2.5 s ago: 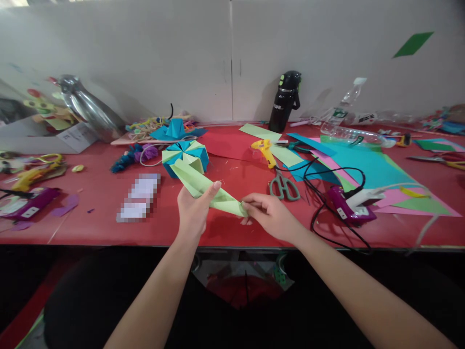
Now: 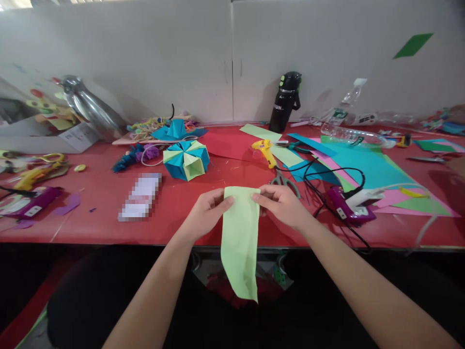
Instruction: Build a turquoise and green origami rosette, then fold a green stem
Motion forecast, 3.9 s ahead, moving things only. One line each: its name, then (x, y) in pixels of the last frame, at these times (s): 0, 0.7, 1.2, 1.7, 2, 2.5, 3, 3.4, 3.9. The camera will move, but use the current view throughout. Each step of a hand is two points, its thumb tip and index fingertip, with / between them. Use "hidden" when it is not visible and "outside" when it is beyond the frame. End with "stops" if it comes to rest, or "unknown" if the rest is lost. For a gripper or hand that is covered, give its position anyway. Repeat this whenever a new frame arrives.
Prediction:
light green paper strip: (240, 240) (236, 244) (240, 244) (239, 253) (240, 256) (238, 254) (237, 258) (235, 267) (231, 263)
left hand: (237, 201)/(241, 198) (234, 197)/(236, 196) (242, 205)/(243, 203) (242, 204)/(241, 207) (240, 199)/(239, 207) (241, 204)/(241, 206) (241, 203)/(237, 212) stops
right hand: (252, 195)/(256, 205) (253, 201)/(243, 194) (244, 210)/(243, 210) (243, 207)/(248, 218) (244, 207)/(245, 216) (242, 211)/(243, 212) (242, 212)/(244, 218) (245, 210)/(250, 219) (248, 209)/(241, 213)

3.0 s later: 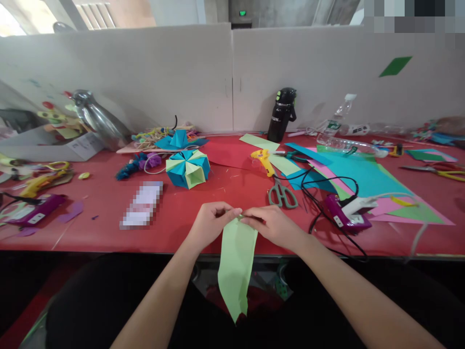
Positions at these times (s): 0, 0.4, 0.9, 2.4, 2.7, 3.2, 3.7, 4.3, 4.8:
light green paper strip: (237, 266) (235, 275) (232, 271) (234, 259) (238, 257) (236, 255) (235, 258) stops
left hand: (242, 211)/(237, 219) (243, 211)/(238, 219) (238, 213)/(236, 219) (236, 215)/(234, 212) (236, 214)/(232, 204) (237, 211)/(235, 206) (238, 214)/(238, 214) (236, 208)/(237, 213) (234, 206)/(234, 214)
right hand: (243, 220)/(244, 226) (245, 218)/(250, 227) (248, 217)/(242, 221) (247, 217)/(241, 214) (247, 214)/(242, 211) (247, 211)/(243, 211) (246, 215)/(243, 214) (246, 213)/(242, 214) (247, 211)/(243, 213)

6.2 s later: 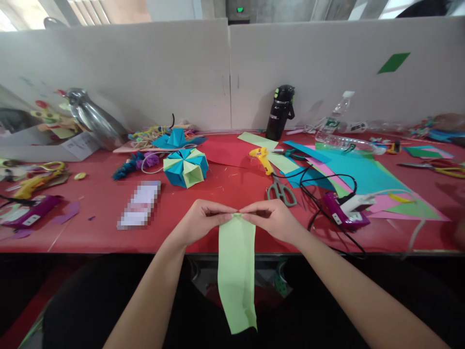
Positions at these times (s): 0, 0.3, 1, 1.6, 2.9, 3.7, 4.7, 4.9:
light green paper strip: (237, 270) (237, 265) (237, 264) (240, 267) (239, 254) (239, 247) (237, 238) (238, 235)

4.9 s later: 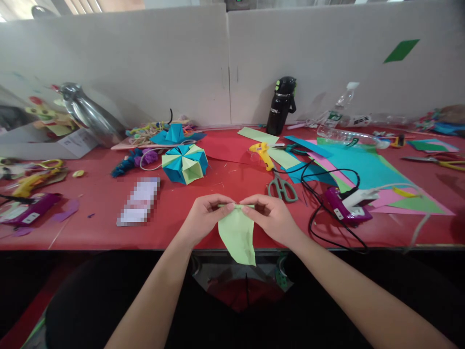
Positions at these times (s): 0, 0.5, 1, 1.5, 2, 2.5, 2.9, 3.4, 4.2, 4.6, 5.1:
light green paper strip: (238, 232) (240, 225) (242, 221) (242, 219) (241, 215) (240, 209) (241, 207) (244, 208) stops
left hand: (236, 206)/(236, 206) (235, 205)/(236, 205) (237, 208)/(236, 203) (238, 208)/(237, 204) (237, 207)/(237, 204) (237, 208)/(236, 205) (237, 209)/(236, 207) (244, 219)/(245, 218) (240, 218)/(242, 219) (236, 215)/(250, 201) (240, 220)/(244, 193)

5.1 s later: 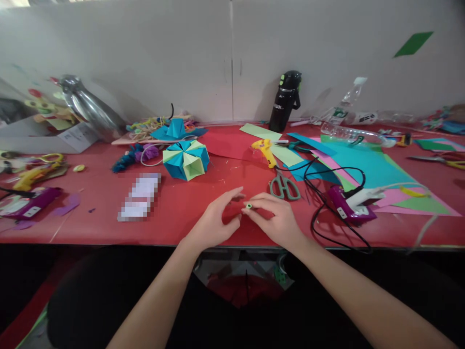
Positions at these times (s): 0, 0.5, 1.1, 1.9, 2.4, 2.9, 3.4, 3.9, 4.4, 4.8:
light green paper strip: (248, 207) (245, 202) (262, 188) (257, 185) (250, 188) (252, 188) (255, 185) (248, 187) stops
turquoise and green origami rosette: (186, 159) (186, 159) (195, 165) (247, 200) (244, 201) stops
left hand: (242, 217)/(246, 190) (238, 209)/(243, 208) (188, 176)/(199, 171) (226, 215)/(244, 212) (221, 219)/(237, 219) (230, 216)/(238, 204) (243, 216)/(243, 204) (241, 221)/(246, 206) stops
right hand: (248, 210)/(246, 210) (250, 200)/(249, 195) (269, 185)/(269, 179) (264, 178)/(263, 173) (255, 186)/(252, 184) (256, 188)/(251, 184) (259, 177)/(257, 175) (253, 187)/(246, 183) (249, 193)/(241, 190) (249, 192)/(245, 190)

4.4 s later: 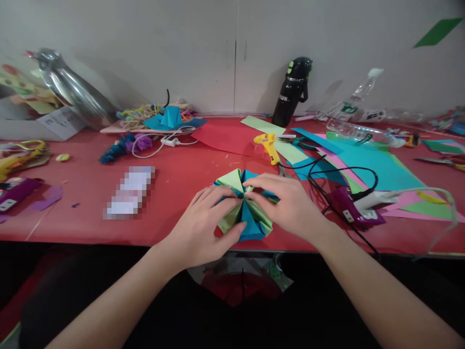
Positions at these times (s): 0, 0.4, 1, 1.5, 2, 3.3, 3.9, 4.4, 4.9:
light green paper strip: (248, 190) (250, 189) (257, 184) (295, 184) (266, 198) (257, 200) (249, 208) (247, 213) (236, 222)
turquoise and green origami rosette: (243, 203) (243, 203) (243, 204) (238, 187) (232, 186) (208, 165) stops
left hand: (241, 224)/(245, 207) (241, 224)/(244, 207) (230, 225)/(238, 201) (218, 212)/(231, 187) (211, 199)/(214, 171) (225, 207)/(230, 186) (243, 215)/(244, 209) (252, 228)/(247, 207) (233, 221)/(237, 194)
right hand: (251, 193)/(242, 189) (251, 192)/(247, 190) (264, 181)/(262, 176) (299, 179)/(296, 171) (265, 198)/(264, 194) (266, 201)/(265, 195) (250, 207)/(251, 206) (246, 213)/(245, 214) (243, 223)/(248, 234)

